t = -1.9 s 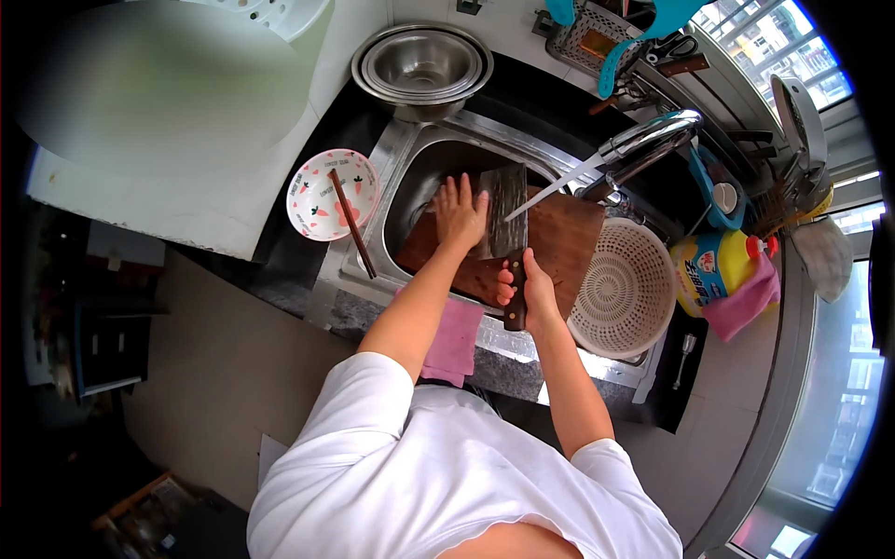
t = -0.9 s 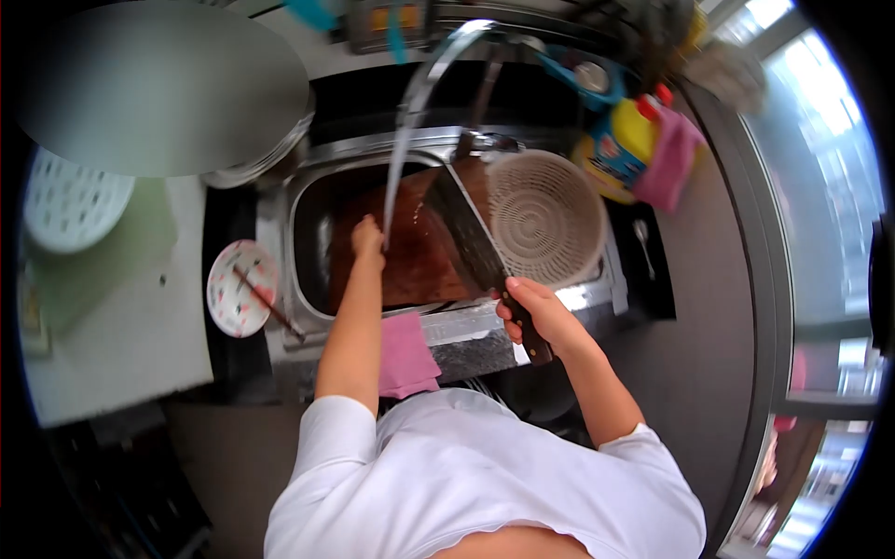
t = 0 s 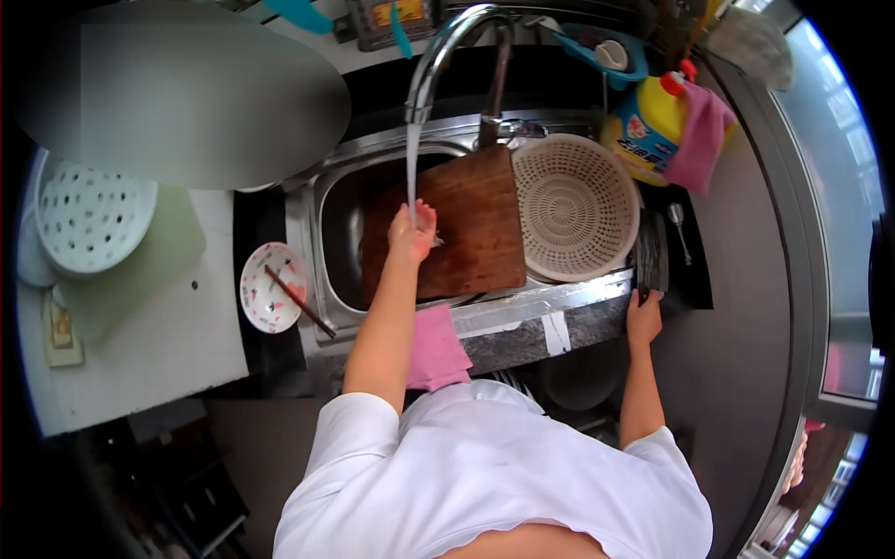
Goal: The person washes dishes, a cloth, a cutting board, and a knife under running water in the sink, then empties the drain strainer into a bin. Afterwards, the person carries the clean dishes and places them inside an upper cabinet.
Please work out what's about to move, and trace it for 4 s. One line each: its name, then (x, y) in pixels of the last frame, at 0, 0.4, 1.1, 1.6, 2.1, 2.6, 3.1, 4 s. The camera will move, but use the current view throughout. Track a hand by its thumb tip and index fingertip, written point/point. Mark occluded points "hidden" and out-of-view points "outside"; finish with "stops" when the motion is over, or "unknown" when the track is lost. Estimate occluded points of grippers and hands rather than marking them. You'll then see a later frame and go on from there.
cleaver with dark wooden handle: (649, 263) (642, 289) stops
chrome gooseneck faucet: (447, 42) (447, 42) (527, 52) (519, 54) (520, 50) (507, 51) (468, 58) (444, 55)
left hand: (403, 205)/(416, 201) (403, 222)/(421, 214) (528, 253)/(505, 225) (445, 229)/(421, 215) (520, 209)/(496, 182) (422, 219)/(410, 215) (421, 198)/(432, 196) (399, 209)/(408, 212)
right hand: (637, 292)/(648, 293) (598, 220)/(604, 203) (495, 126)/(491, 108) (482, 124)/(482, 101) (481, 124)/(481, 98) (470, 121)/(470, 94) (421, 113)/(428, 85) (396, 108)/(406, 80)

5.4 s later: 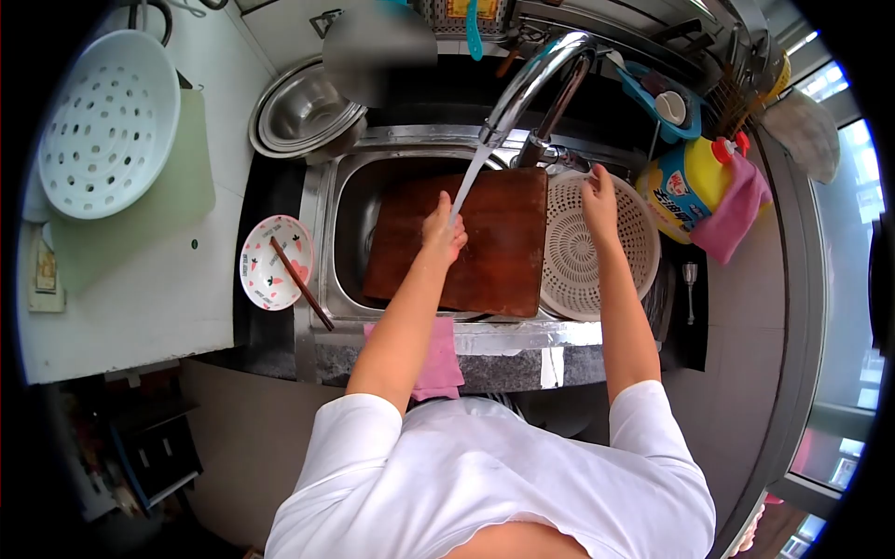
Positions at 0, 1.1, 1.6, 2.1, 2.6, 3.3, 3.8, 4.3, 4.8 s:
brown wooden cutting board: (463, 243) (467, 243) (520, 267) (546, 203) (552, 212) (529, 225) (521, 256) (526, 336) (611, 506)
left hand: (449, 197)/(455, 211) (410, 252)/(407, 244) (425, 244)/(420, 259) (398, 230)/(385, 245) (388, 219)/(369, 231) (366, 233)/(346, 246) (371, 244)/(349, 253) (395, 257)/(374, 268) (583, 435)/(569, 425)
right hand: (586, 182)/(597, 166) (520, 253)/(507, 248) (662, 266)/(642, 229) (704, 300)/(742, 225) (706, 328)/(749, 263) (686, 348)/(728, 290) (656, 372)/(693, 324) (613, 464)/(637, 461) outside

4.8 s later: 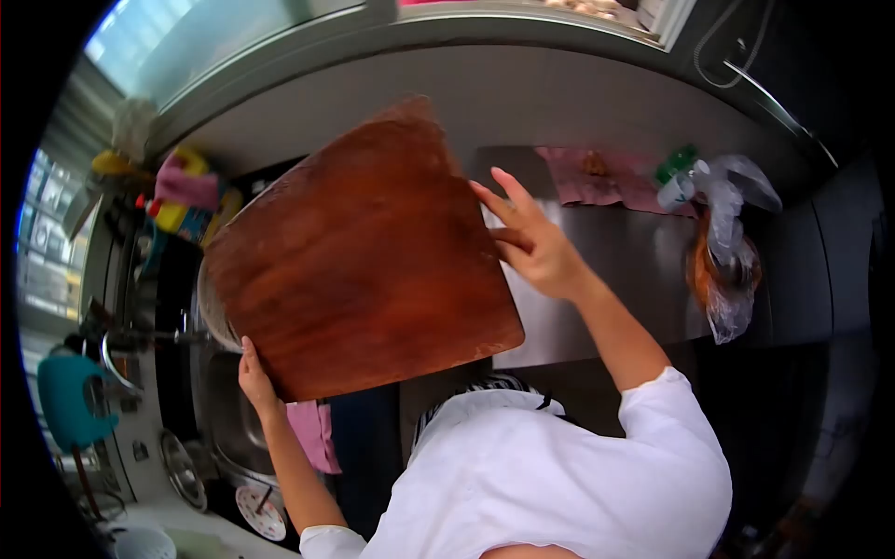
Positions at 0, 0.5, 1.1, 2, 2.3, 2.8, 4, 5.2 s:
brown wooden cutting board: (364, 266) (523, 143) (558, 133) (561, 119) stops
metal drain strainer: (274, 406) (274, 406) (274, 406) (274, 406) (274, 406) (273, 408) (312, 369) (479, 343)
left hand: (244, 341)/(265, 341) (441, 171)/(428, 164) (489, 149)/(476, 142) (358, 295)/(354, 290) (284, 422)/(269, 416) (302, 452)/(291, 447) (306, 449)/(296, 443) (299, 451)/(295, 444)
right hand: (504, 244)/(489, 185) (630, 166)/(641, 144) (647, 154)/(659, 134) (582, 160)/(584, 147) (320, 293)/(313, 287) (275, 405)/(276, 407) (339, 375)/(331, 370) (487, 349)/(489, 348)

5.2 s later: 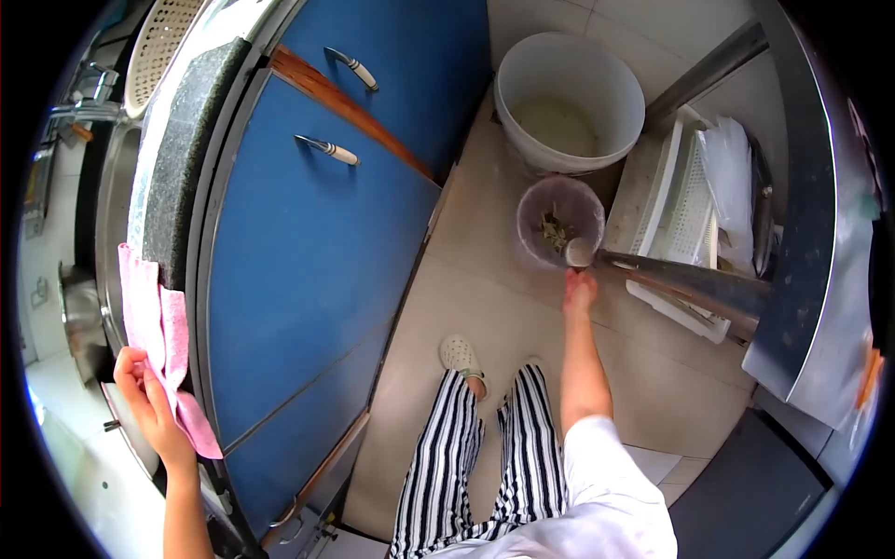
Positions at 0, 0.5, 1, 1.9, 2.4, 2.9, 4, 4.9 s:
metal drain strainer: (579, 253) (568, 240) (68, 199) (190, 246) stops
left hand: (145, 375)/(141, 355) (150, 379)/(140, 354) (154, 380)/(136, 360) (69, 300)/(73, 281) (76, 220)/(76, 195) (82, 220)/(84, 205) (126, 247)/(137, 241) unknown
right hand: (587, 269)/(589, 268) (580, 260)/(582, 261) (49, 228)/(53, 215) unknown

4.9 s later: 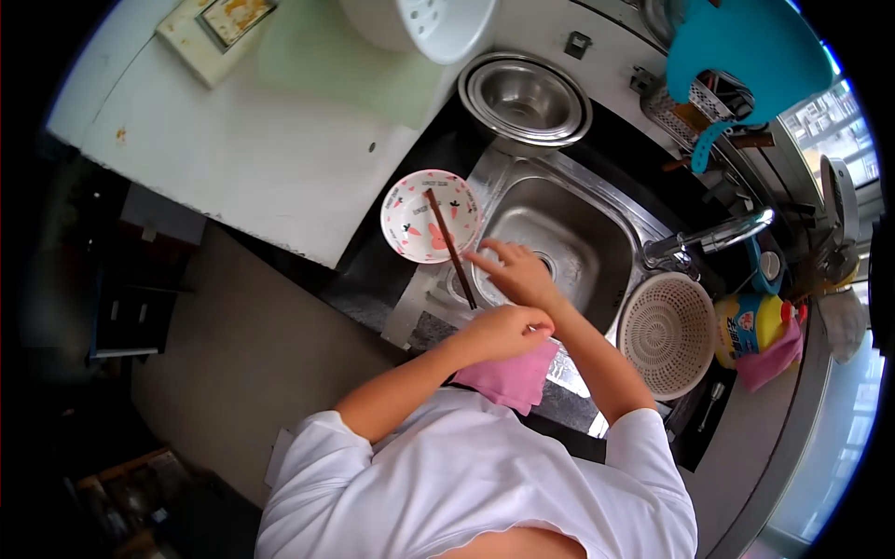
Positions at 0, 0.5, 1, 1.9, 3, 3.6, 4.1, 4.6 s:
white bowl with pink rabbit pattern: (429, 215) (430, 216) (514, 193) hidden (432, 314) (193, 398) (131, 382) (102, 378)
pair of dark wooden chopsticks: (452, 249) (563, 271) (618, 352) (623, 354) (629, 340) (180, 347) (101, 309) (74, 308)
left hand: (543, 330)/(546, 319) (411, 242)/(410, 247) (469, 208)/(463, 186) unknown
right hand: (498, 274)/(473, 254) (594, 285)/(585, 280) (655, 372)/(647, 364) (659, 372)/(650, 365) (643, 347)/(635, 347) (158, 340)/(166, 345) (88, 296)/(93, 301) (67, 298)/(70, 301)

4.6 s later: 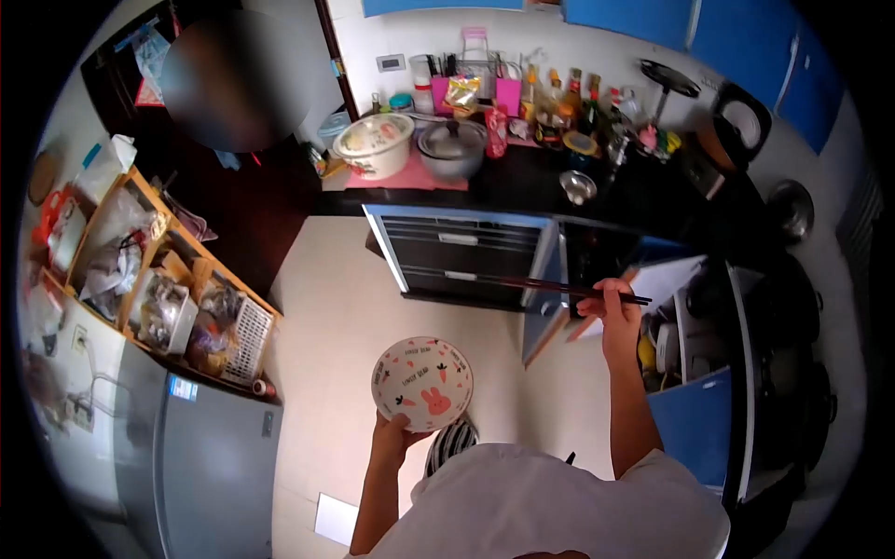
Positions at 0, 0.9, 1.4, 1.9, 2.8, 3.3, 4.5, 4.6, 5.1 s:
white bowl with pink rabbit pattern: (421, 384) (417, 186) (417, 179) (427, 172) (560, 77) outside outside outside hidden
pair of dark wooden chopsticks: (571, 289) (451, 47) (438, 59) hidden hidden hidden hidden hidden hidden
left hand: (407, 419)/(398, 394) (397, 182)/(390, 183) (391, 173)/(386, 174) (394, 161)/(401, 162) (526, 57)/(540, 69) (504, 72)/(515, 75) (427, 106)/(425, 114) (431, 106)/(430, 113) (416, 132)/(424, 135)
right hand: (611, 282)/(599, 287) (451, 39)/(452, 45) (441, 48)/(450, 36) (523, 49)/(521, 42) (584, 87)/(582, 71) outside outside outside (714, 100)/(724, 102)

